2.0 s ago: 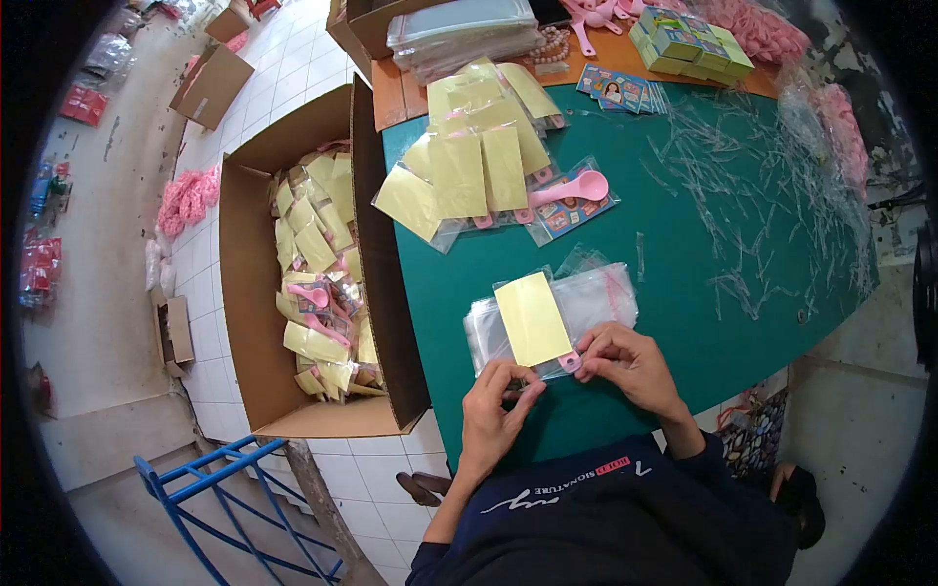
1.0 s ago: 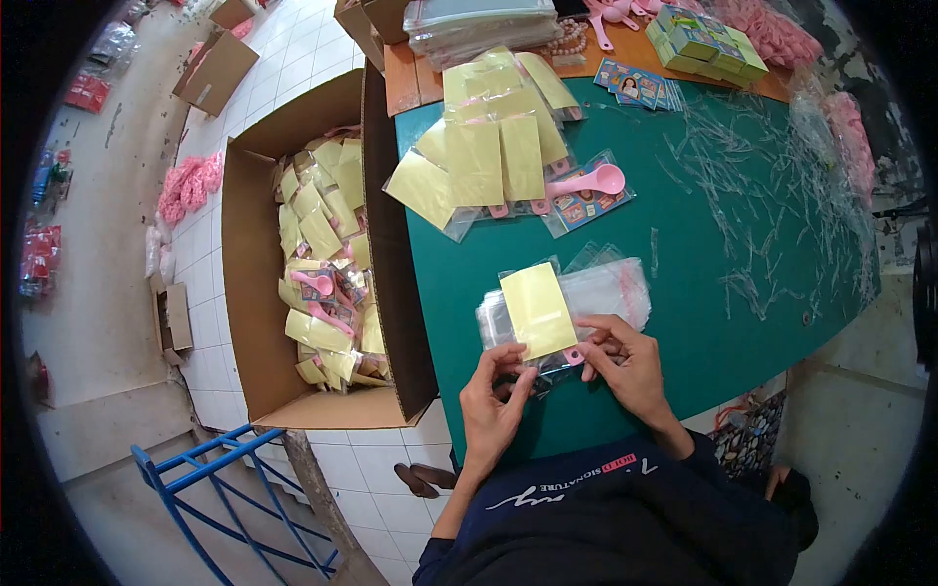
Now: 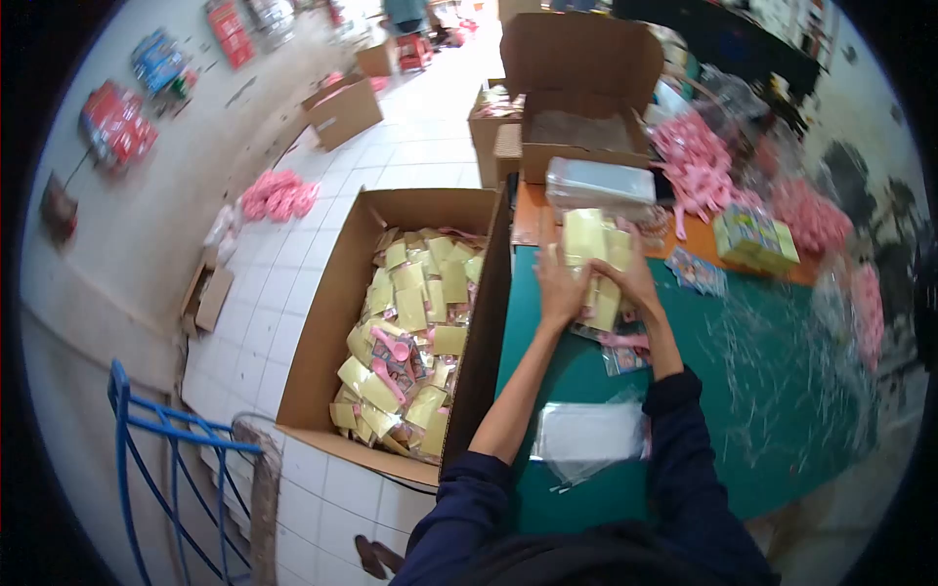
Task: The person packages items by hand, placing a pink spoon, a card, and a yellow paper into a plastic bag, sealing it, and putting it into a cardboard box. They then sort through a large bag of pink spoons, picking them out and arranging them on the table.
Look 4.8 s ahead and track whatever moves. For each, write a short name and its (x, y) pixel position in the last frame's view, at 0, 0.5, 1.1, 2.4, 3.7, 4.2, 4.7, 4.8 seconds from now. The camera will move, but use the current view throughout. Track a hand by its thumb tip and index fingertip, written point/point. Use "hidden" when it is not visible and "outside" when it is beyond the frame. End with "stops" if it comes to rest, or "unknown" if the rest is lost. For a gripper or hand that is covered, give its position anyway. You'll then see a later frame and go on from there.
pile of yellow packets: (601, 271) (582, 234) (421, 283) hidden hidden hidden hidden hidden
left hand: (592, 263)/(554, 232) (591, 240)/(550, 195) (411, 267)/(378, 246) (440, 290)/(416, 254) (494, 258)/(486, 241) (463, 364)/(455, 330) (390, 362)/(366, 345) (390, 379)/(369, 362)
right hand: (592, 262)/(624, 220) (592, 237)/(603, 199) (546, 281)/(556, 251) (472, 296)/(470, 280) (476, 294)/(475, 296) stops

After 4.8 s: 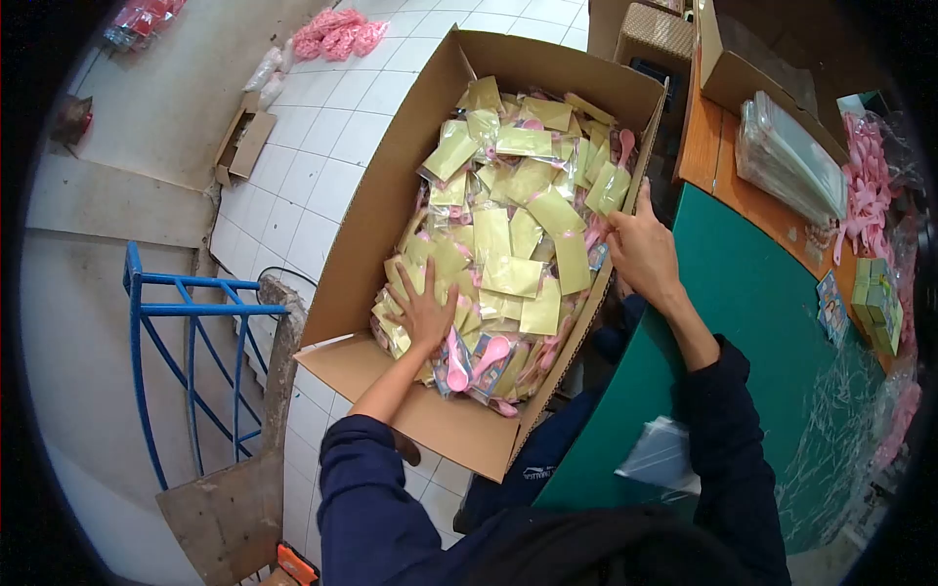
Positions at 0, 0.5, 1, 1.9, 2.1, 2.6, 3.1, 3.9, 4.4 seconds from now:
left hand: (454, 289)/(430, 261) (454, 282)/(425, 244) (526, 353)/(531, 319) (557, 272)/(565, 228) (554, 289)/(550, 249) (559, 438)/(550, 395) (558, 433)/(546, 389) (849, 465)/(887, 440) (860, 464)/(885, 457)
right hand: (615, 230)/(613, 229) (613, 229)/(615, 226) (612, 226)/(617, 225) (602, 223)/(614, 207) (732, 255)/(713, 238) (893, 386)/(893, 388) unknown

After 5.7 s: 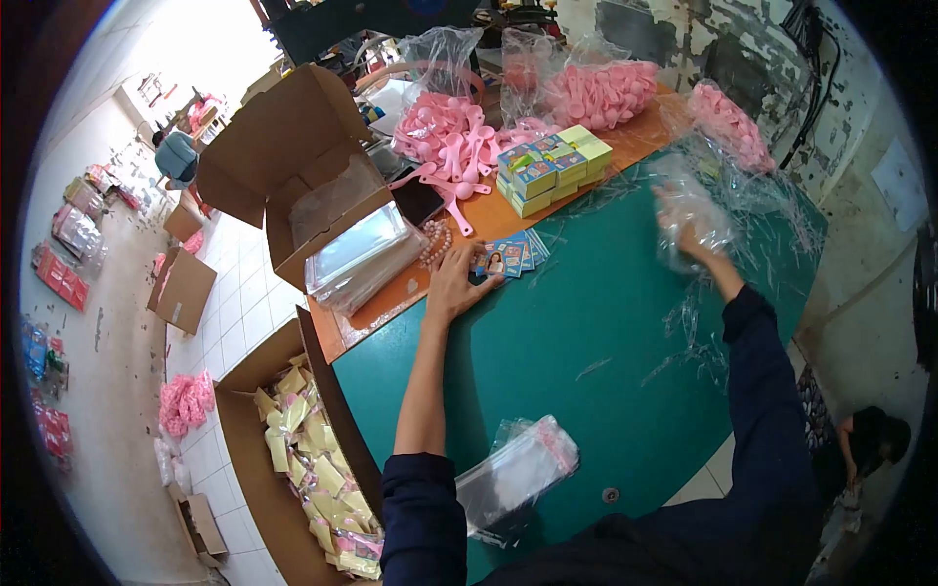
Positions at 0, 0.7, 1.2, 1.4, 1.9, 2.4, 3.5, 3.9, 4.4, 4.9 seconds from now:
crumpled clear plastic bag: (690, 217) (599, 257) (608, 252) (667, 202) (681, 188) (672, 206) (738, 232) (674, 248) (667, 200) (639, 217)
heap of thin clear plastic strips: (721, 234) (715, 206) (715, 206) (726, 208) (734, 202) (730, 203) (740, 200) (738, 187) stops
right hand: (661, 225)/(654, 200) (570, 268)/(553, 235) (580, 274)/(565, 252) (648, 223)/(648, 218) (648, 210)/(648, 204) (651, 214)/(650, 208) (712, 232)/(701, 218) (641, 265)/(621, 243) (639, 210)/(628, 192) (621, 237)/(615, 223)

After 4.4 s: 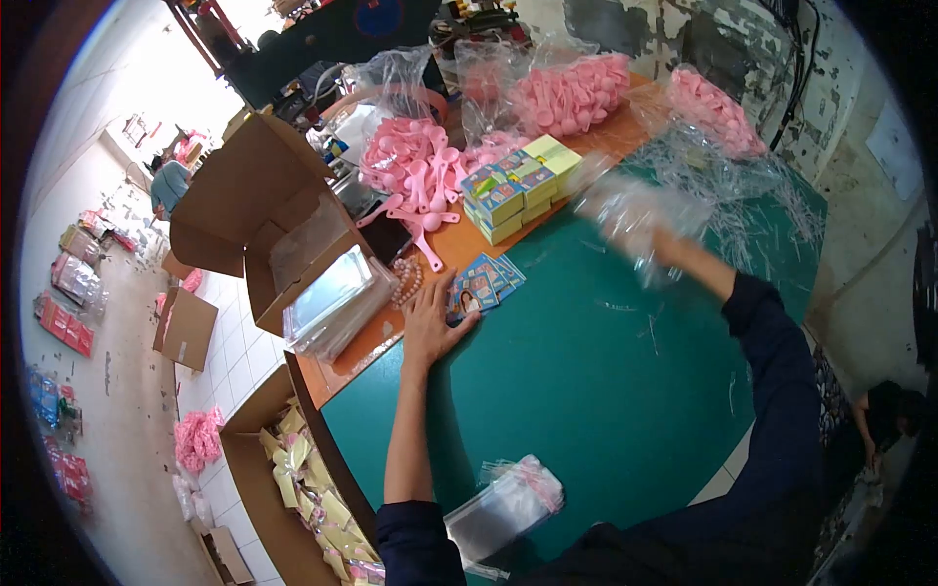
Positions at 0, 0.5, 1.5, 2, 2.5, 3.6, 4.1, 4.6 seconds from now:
crumpled clear plastic bag: (642, 217) (614, 236) (706, 199) (706, 251) (748, 326) (714, 274) (697, 331) (784, 258)
right hand: (616, 226)/(602, 206) (600, 254)/(593, 239) (666, 220)/(657, 197) (670, 275)/(656, 251) (711, 340)/(693, 314) (705, 271)/(691, 241) (689, 312)/(670, 291) (776, 281)/(767, 258)

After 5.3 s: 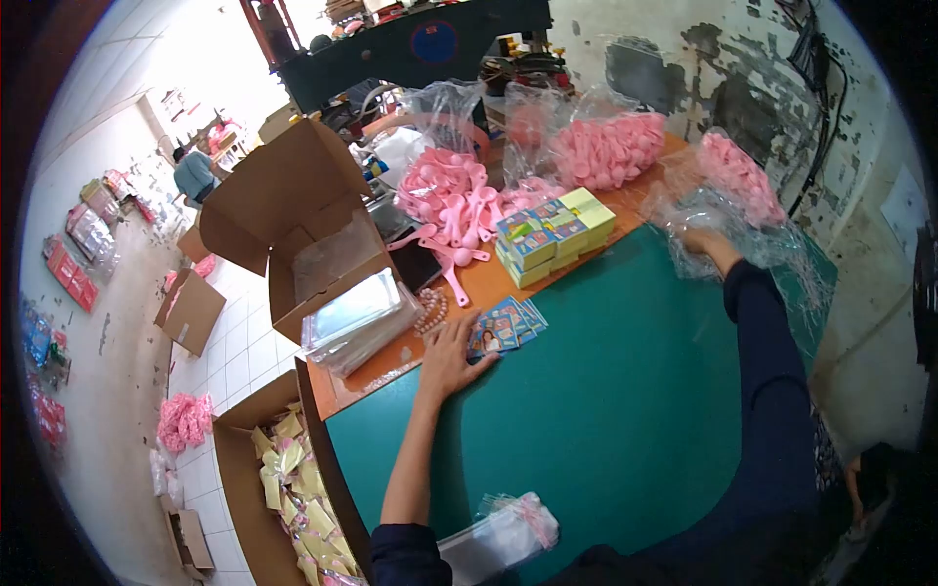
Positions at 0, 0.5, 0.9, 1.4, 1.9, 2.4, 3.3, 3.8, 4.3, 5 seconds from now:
crumpled clear plastic bag: (692, 227) (695, 224) (704, 227) (704, 243) stops
heap of thin clear plastic strips: (747, 234) (754, 250) (769, 250) (766, 263) stops
large clear bag of pink spoons: (608, 148) (608, 148) (608, 148) (608, 148) (608, 148) (621, 148) (655, 178) (362, 464) (385, 460) (366, 452)
left hand: (497, 357)/(476, 312) (496, 356)/(477, 313) (496, 356)/(480, 317) (493, 355)/(480, 317) (494, 351)/(463, 301) (490, 345)/(459, 300) (518, 426)/(426, 375) (326, 500)/(310, 495) (332, 478)/(335, 456) (454, 481)/(446, 459)
right hand: (679, 229)/(675, 217) (679, 252)/(673, 238) (706, 259)/(690, 249) (756, 189)/(742, 176) (622, 165)/(619, 150) (609, 157)/(609, 154) (789, 67)/(762, 46) (432, 393)/(418, 389) (688, 314)/(676, 289) (601, 299)/(594, 297)

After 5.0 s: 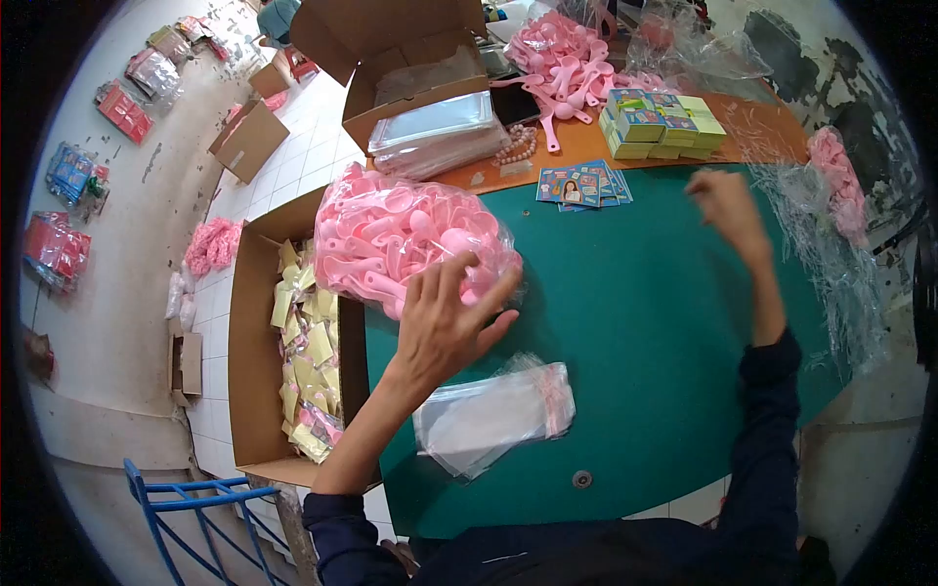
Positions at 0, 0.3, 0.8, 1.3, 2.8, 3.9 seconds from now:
large clear bag of pink spoons: (410, 242) (396, 250) (380, 259) (386, 257) (401, 262) (381, 288)
left hand: (495, 312)/(500, 276) (458, 315)/(449, 292) (461, 319)/(464, 305) (459, 302)/(454, 292) (466, 315)/(460, 303) (400, 337)/(388, 318)
right hand: (699, 193)/(692, 189) (502, 297)/(489, 285) (479, 302)/(469, 286) (479, 302)/(470, 290) (793, 290)/(795, 274) (592, 270)/(576, 269)

